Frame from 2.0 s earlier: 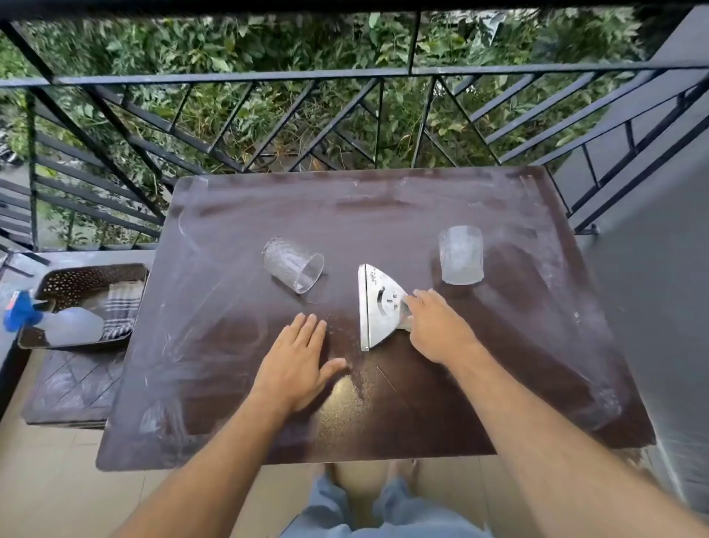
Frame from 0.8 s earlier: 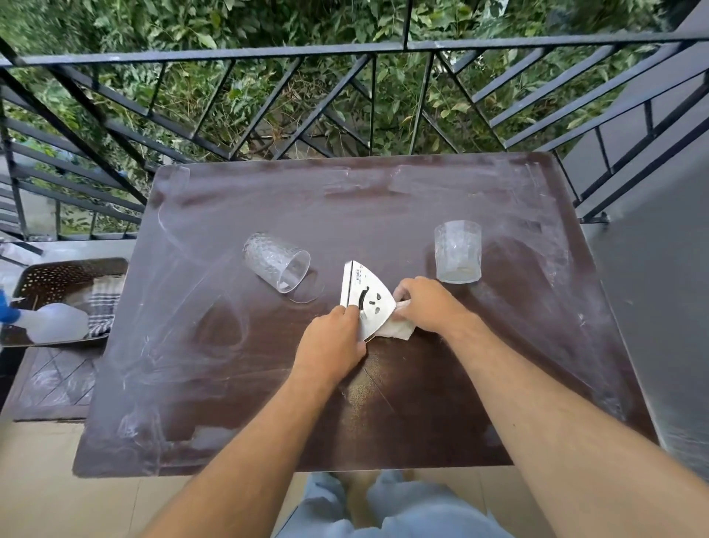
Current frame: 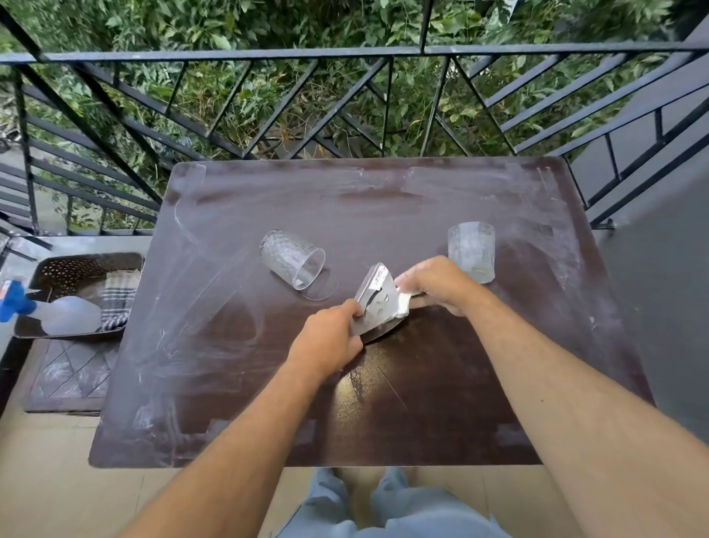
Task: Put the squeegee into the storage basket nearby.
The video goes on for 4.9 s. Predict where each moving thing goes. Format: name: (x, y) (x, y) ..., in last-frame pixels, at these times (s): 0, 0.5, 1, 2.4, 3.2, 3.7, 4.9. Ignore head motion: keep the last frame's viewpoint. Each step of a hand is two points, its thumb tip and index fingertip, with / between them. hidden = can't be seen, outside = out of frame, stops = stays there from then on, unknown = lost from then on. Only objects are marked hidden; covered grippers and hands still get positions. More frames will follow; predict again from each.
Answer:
triangular metal napkin holder (squeegee-like): (379, 303) (371, 305) (367, 302) (365, 311) (314, 305) (269, 310) (100, 353)
left hand: (351, 337)/(359, 314) (344, 322)/(350, 313) (328, 314)/(343, 309) (338, 325)/(341, 304) (269, 324)/(281, 302) (214, 331)/(225, 310) (24, 362)/(43, 341)
right hand: (406, 294)/(396, 289) (406, 278)/(394, 276) (394, 286)/(397, 282) (392, 316)/(376, 282) (333, 316)/(314, 305) (277, 321)/(262, 307) (77, 356)/(74, 335)

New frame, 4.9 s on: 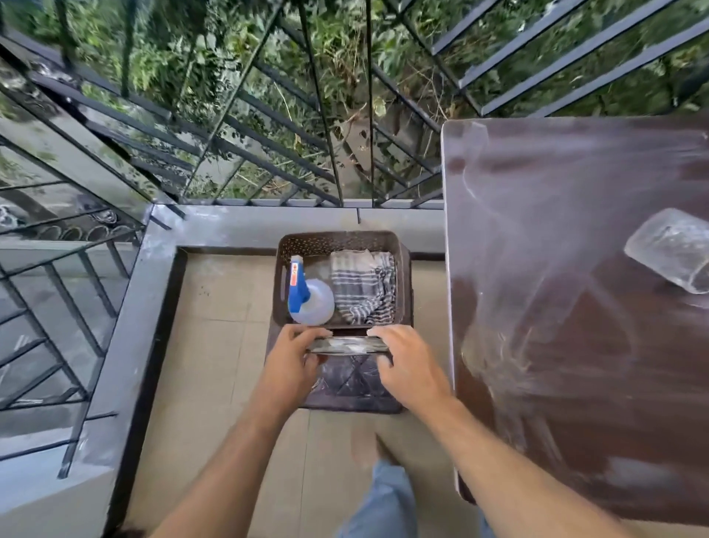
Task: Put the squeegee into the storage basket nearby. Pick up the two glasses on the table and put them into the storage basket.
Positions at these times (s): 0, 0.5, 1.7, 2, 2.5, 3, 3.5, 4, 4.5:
clear textured drinking glass: (671, 250) (671, 250) (671, 250) (671, 250) (671, 250) (670, 253) outside (708, 242) outside
left hand: (312, 358)/(329, 335) (306, 358)/(317, 339) (443, 314)/(433, 287) (571, 302)/(563, 269) outside/(661, 236) outside/(655, 236) outside outside outside
right hand: (388, 358)/(372, 331) (367, 360)/(360, 337) (560, 277)/(547, 255) outside/(688, 217) outside outside outside outside outside

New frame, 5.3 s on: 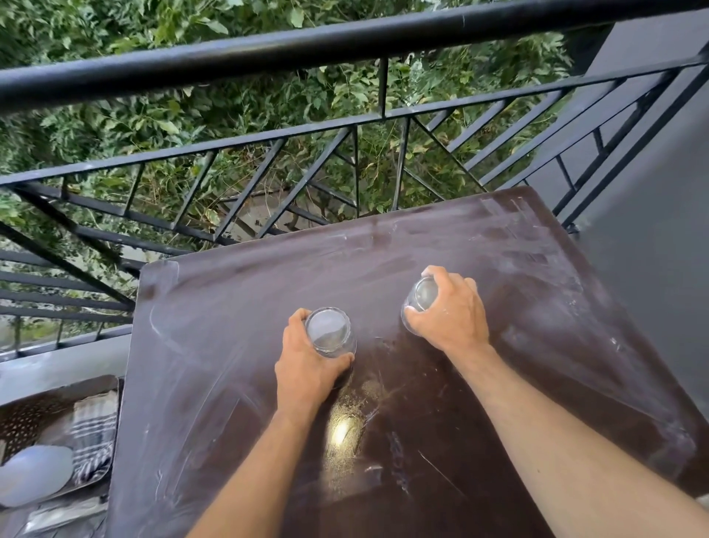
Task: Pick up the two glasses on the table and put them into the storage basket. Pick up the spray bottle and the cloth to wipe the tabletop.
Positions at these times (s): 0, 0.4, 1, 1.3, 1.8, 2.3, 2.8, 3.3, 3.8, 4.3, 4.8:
clear textured drinking glass: (330, 333) (329, 334) (281, 335) (173, 372) outside outside outside outside outside outside outside
frosted drinking glass: (423, 302) (431, 311) (389, 310) (288, 327) (73, 387) outside outside outside outside stops
checkered cloth: (94, 435) (94, 435) (94, 435) (94, 435) (94, 435) (94, 435) (94, 435) (94, 435) (94, 435) (94, 435) (88, 419)
left hand: (354, 357)/(314, 317) (362, 360)/(313, 318) (310, 353)/(268, 316) (211, 387)/(166, 352) outside outside outside outside outside (5, 498)/outside outside
right hand: (412, 310)/(425, 279) (407, 330)/(450, 282) (363, 327)/(396, 289) (265, 347)/(295, 306) (45, 416)/(87, 362) outside/(19, 454) outside/(88, 519) outside/(93, 514) outside/(77, 506) (62, 463)/(68, 419) (91, 439)/(96, 407)

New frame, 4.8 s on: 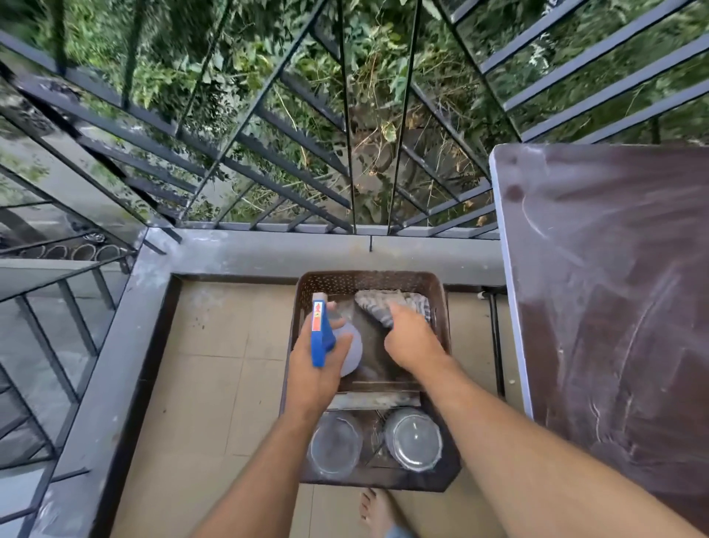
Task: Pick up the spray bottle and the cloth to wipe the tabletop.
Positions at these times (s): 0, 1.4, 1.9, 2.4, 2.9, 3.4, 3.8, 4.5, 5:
spray bottle with blue nozzle: (332, 345) outside outside outside outside outside outside outside outside
checkered cloth: (393, 310) outside outside outside outside outside outside outside outside
left hand: (351, 335)/(335, 307) outside outside outside outside outside outside outside outside
right hand: (397, 333)/(388, 299) outside outside outside outside outside outside outside outside

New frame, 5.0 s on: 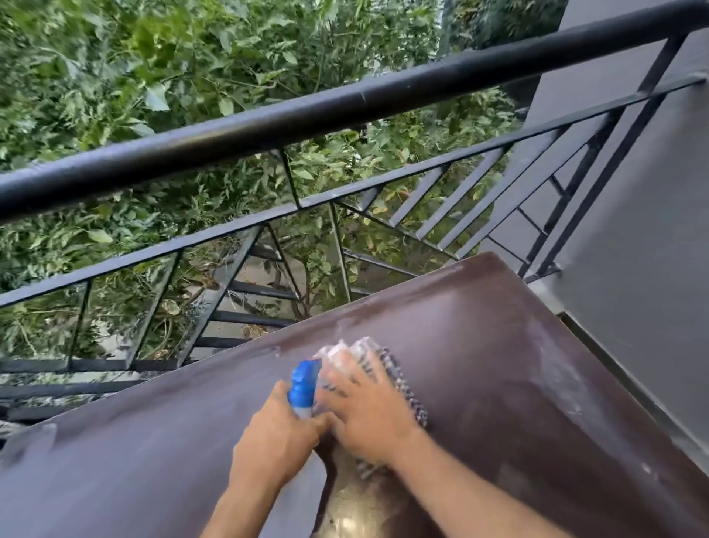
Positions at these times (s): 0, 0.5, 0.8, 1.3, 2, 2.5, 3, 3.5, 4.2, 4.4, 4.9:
spray bottle with blue nozzle: (297, 466) (225, 505) (221, 508) (184, 520) outside outside outside outside outside outside outside
checkered cloth: (372, 397) (401, 337) (319, 430) (320, 369) (232, 464) (261, 387) (145, 520) (144, 451) (35, 504) outside (148, 479)
left hand: (332, 411)/(304, 405) (243, 442)/(231, 451) (249, 437)/(229, 436) (219, 436)/(210, 453) (100, 501)/(102, 511) (78, 513)/outside outside outside outside outside outside
right hand: (328, 415)/(314, 388) (370, 335)/(374, 301) (286, 451)/(263, 417) (294, 376)/(291, 336) (207, 486)/(179, 454) (232, 394)/(235, 358) outside (117, 468)/(100, 432) outside outside (122, 498)/(122, 461)

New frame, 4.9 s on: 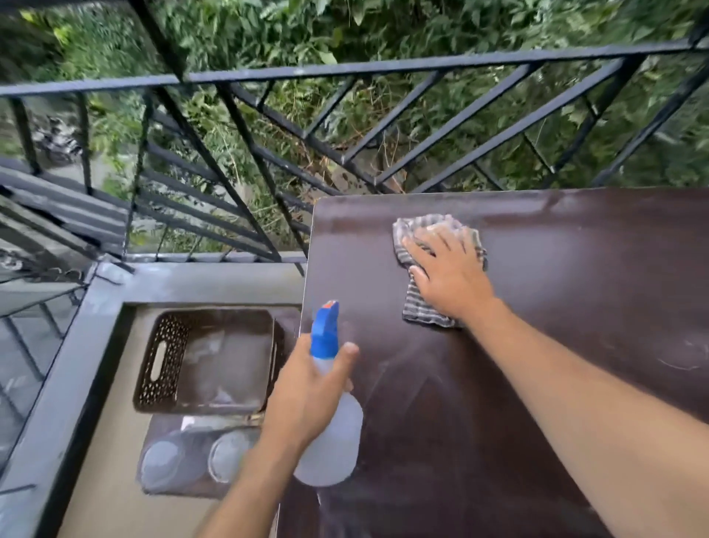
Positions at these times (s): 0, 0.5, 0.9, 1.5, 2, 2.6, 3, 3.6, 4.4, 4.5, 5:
spray bottle with blue nozzle: (329, 413) outside outside outside outside outside outside outside outside outside outside
checkered cloth: (439, 267) (398, 408) (384, 313) (423, 459) (364, 452) (364, 403) (374, 523) outside (372, 504) outside (508, 428)
left hand: (351, 341)/(338, 355) (355, 450)/(343, 463) (333, 477)/(327, 502) outside outside outside outside outside outside outside outside
right hand: (419, 272)/(414, 247) (373, 425)/(353, 388) (356, 309)/(343, 279) (402, 466)/(372, 432) (349, 472)/(315, 442) (334, 404)/(316, 369) outside/(320, 510) outside (344, 517)/(313, 484) outside (483, 433)/(457, 395)

